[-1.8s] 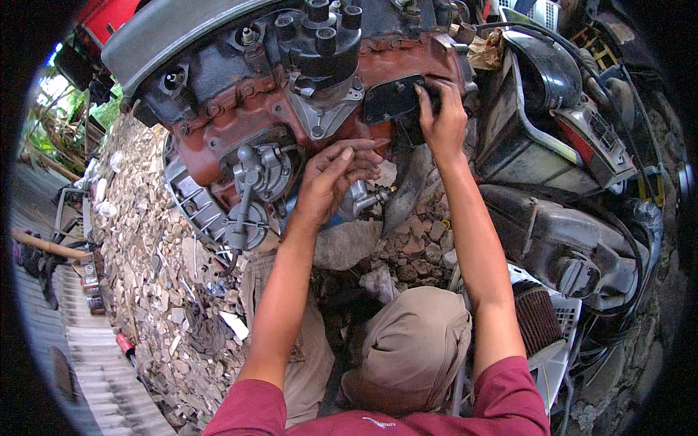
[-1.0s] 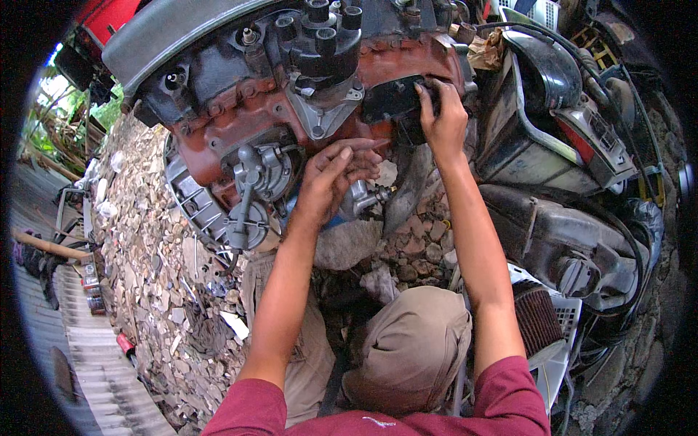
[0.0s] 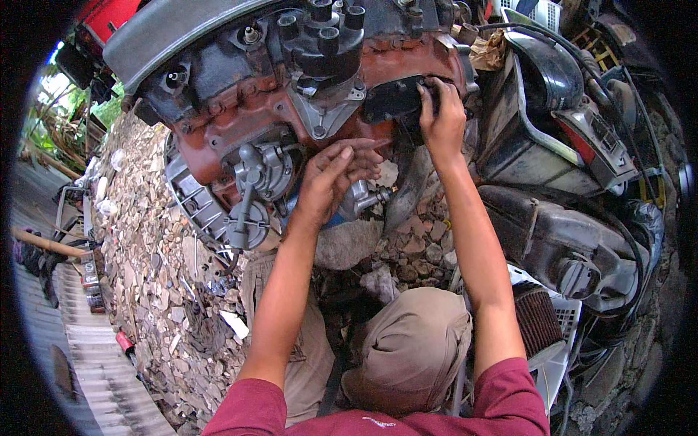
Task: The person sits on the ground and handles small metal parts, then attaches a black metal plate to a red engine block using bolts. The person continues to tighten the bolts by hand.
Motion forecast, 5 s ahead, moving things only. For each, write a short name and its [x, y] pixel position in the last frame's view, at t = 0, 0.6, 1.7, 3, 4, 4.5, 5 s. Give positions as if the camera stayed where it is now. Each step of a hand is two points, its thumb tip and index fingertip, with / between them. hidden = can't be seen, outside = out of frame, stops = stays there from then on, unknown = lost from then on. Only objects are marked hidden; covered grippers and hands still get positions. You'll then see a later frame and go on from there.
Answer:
small dark metal bolt: hidden hidden [207, 266] hidden [209, 278] [214, 287] [203, 290]
left hand: [347, 149]/[369, 143] [404, 223]/[414, 213] [212, 281]/[209, 277] [218, 267]/[216, 259] [211, 279]/[206, 271] [215, 290]/[213, 286] [200, 294]/[202, 293]
right hand: [424, 90]/[431, 80] [430, 97]/[436, 98] [233, 281]/[233, 272] [217, 254]/[218, 249] [212, 274]/[221, 270] [211, 283]/[221, 281] [212, 271]/[210, 270]

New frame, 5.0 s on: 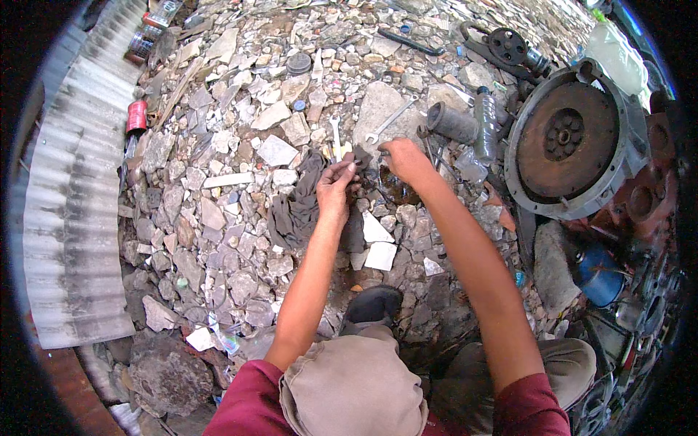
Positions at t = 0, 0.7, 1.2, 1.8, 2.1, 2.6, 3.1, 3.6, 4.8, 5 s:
small dark metal bolt: [384, 154] [397, 168] [535, 111] hidden [660, 308] [628, 266] [634, 268] stops
small dark metal bolt: [356, 163] hidden hidden hidden hidden [642, 314] [638, 317] [637, 318] [642, 318] [643, 319]
left hand: [350, 166]/[348, 163] [387, 160]/[400, 159] [514, 93]/[521, 92] unknown
right hand: [388, 154]/[382, 149] [408, 175]/[404, 162] [546, 124]/[552, 109] unknown

